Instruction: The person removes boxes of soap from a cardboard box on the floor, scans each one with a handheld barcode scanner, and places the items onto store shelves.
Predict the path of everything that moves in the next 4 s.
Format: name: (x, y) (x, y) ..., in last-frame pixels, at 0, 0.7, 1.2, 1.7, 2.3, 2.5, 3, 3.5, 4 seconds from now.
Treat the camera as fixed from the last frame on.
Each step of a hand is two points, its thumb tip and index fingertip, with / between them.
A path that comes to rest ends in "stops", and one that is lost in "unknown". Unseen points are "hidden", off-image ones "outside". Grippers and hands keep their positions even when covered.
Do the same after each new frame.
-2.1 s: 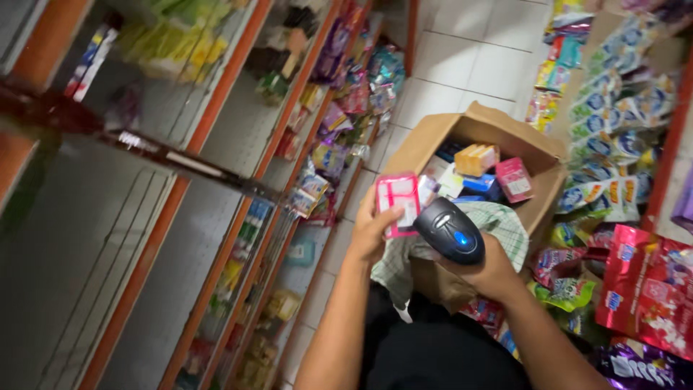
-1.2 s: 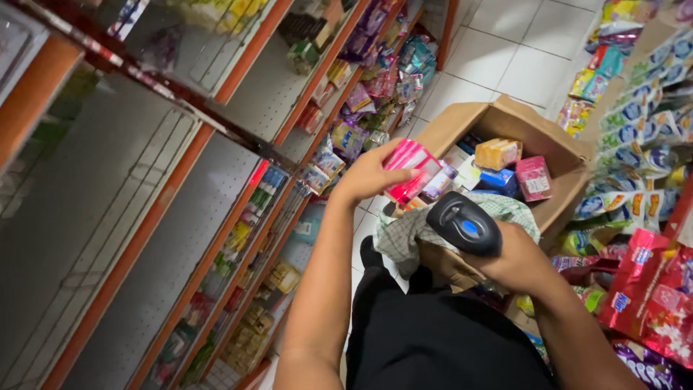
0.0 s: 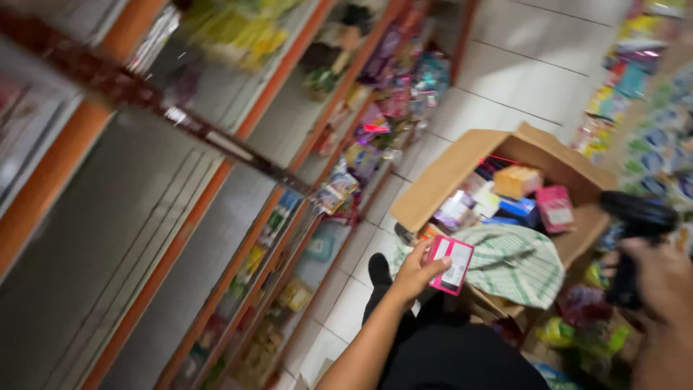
light pink soap multipack: (449, 264) (279, 309) (283, 289) (284, 303) (407, 244) (441, 244) (414, 277) (369, 340) outside
black handheld barcode scanner: (637, 227) hidden hidden (250, 149) (231, 180) stops
green and white checked cloth: (509, 263) hidden hidden hidden (486, 268) (493, 264) (454, 239) (344, 274) (206, 379)
left hand: (447, 262)/(442, 242) (272, 309)/(269, 294) (276, 286)/(269, 273) (277, 300)/(273, 286) (399, 244)/(399, 229) (436, 242)/(433, 224) (405, 266)/(417, 252) (366, 354)/(351, 299) outside
right hand: (616, 244)/(610, 244) (254, 160)/(256, 150) (230, 157)/(227, 140) (238, 151)/(242, 130) (496, 257)/(518, 241) (501, 262)/(515, 252) (421, 273)/(421, 238) (382, 275)/(352, 276) outside/(207, 383)

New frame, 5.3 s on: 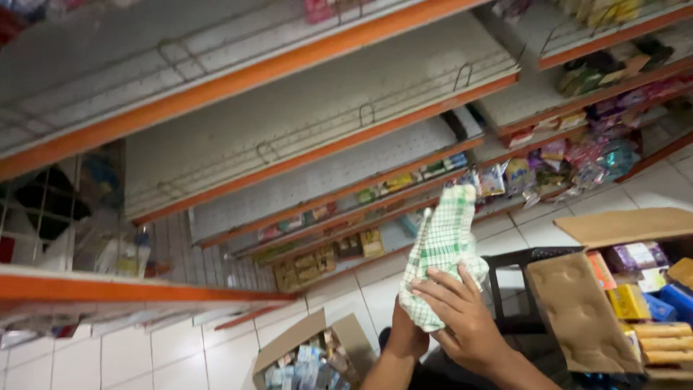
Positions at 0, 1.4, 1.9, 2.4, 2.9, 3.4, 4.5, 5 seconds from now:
light pink soap multipack: hidden (483, 194) (407, 121) outside outside outside outside outside
green and white checked cloth: (444, 255) (638, 318) stops
left hand: (423, 279)/(439, 267) (477, 208)/(476, 177) (385, 149)/(344, 112) unknown
right hand: (437, 320)/(418, 287) (620, 220)/(610, 209) (429, 108)/(407, 89) outside outside outside (419, 104)/(413, 106) (463, 222)/(456, 224)

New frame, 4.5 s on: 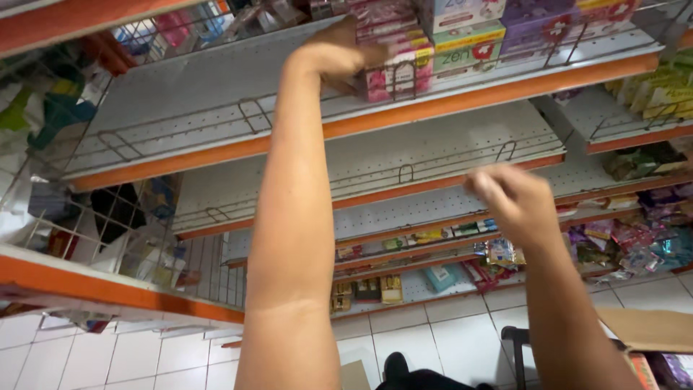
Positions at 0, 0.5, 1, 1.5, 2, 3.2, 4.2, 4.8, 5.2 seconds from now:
bright pink soap multipack: outside outside outside outside outside (626, 350) (609, 359) (617, 347) (611, 343)
green and white checked cloth: outside outside outside outside outside outside (686, 359) outside outside
left hand: (393, 54)/(387, 30) (385, 59)/(375, 46) (553, 133)/(543, 115) (638, 368)/(633, 361) outside outside outside outside outside
right hand: (479, 181)/(471, 180) (503, 298)/(494, 297) (624, 383)/(618, 378) outside outside outside outside outside outside

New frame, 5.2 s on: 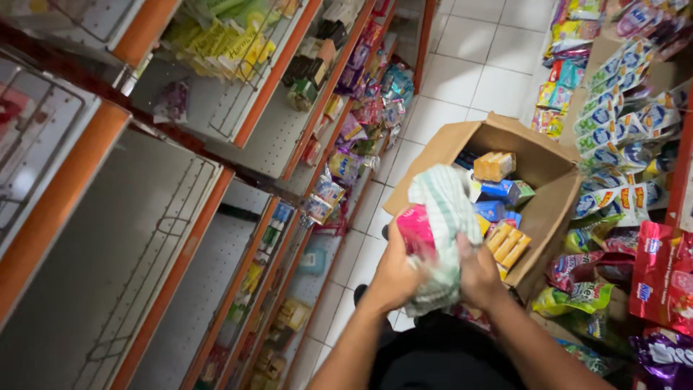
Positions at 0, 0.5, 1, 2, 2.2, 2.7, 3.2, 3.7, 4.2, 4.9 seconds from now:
bright pink soap multipack: (418, 231) (376, 214) (413, 192) (264, 304) (242, 342) (230, 308) (310, 229) (319, 222) (253, 302) (200, 341)
black handheld barcode scanner: (237, 213) (237, 213) (237, 213) (237, 213) (188, 158) (205, 185) (354, 271) (354, 273) (219, 190) (180, 165)
green and white checked cloth: (444, 233) (419, 246) (450, 261) hidden hidden (480, 260) (480, 260) (480, 260) hidden hidden
left hand: (431, 247)/(411, 210) (365, 234)/(417, 212) (429, 218)/(403, 200) (206, 340)/(223, 321) (166, 383)/(192, 361) (138, 332)/(170, 308) (271, 224)/(274, 212) (288, 229)/(286, 219) (181, 338)/(184, 315) outside/(85, 386)
right hand: (455, 237)/(440, 228) (425, 271)/(424, 233) (465, 288)/(464, 277) (226, 192)/(238, 176) (201, 172)/(205, 142) (257, 197)/(254, 177) (396, 297)/(385, 271) (402, 301)/(387, 269) (258, 207)/(263, 192) (194, 166)/(202, 157)

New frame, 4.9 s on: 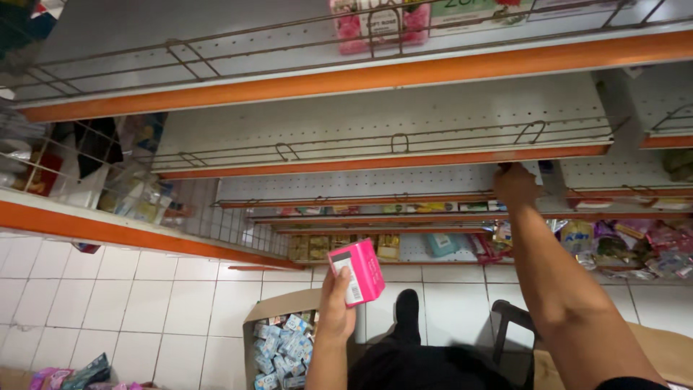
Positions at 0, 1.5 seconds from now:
bright pink soap multipack: (357, 273) (361, 232)
left hand: (345, 271)/(349, 253) (323, 291)/(309, 179)
right hand: (499, 171)/(507, 170) (441, 217)/(391, 190)

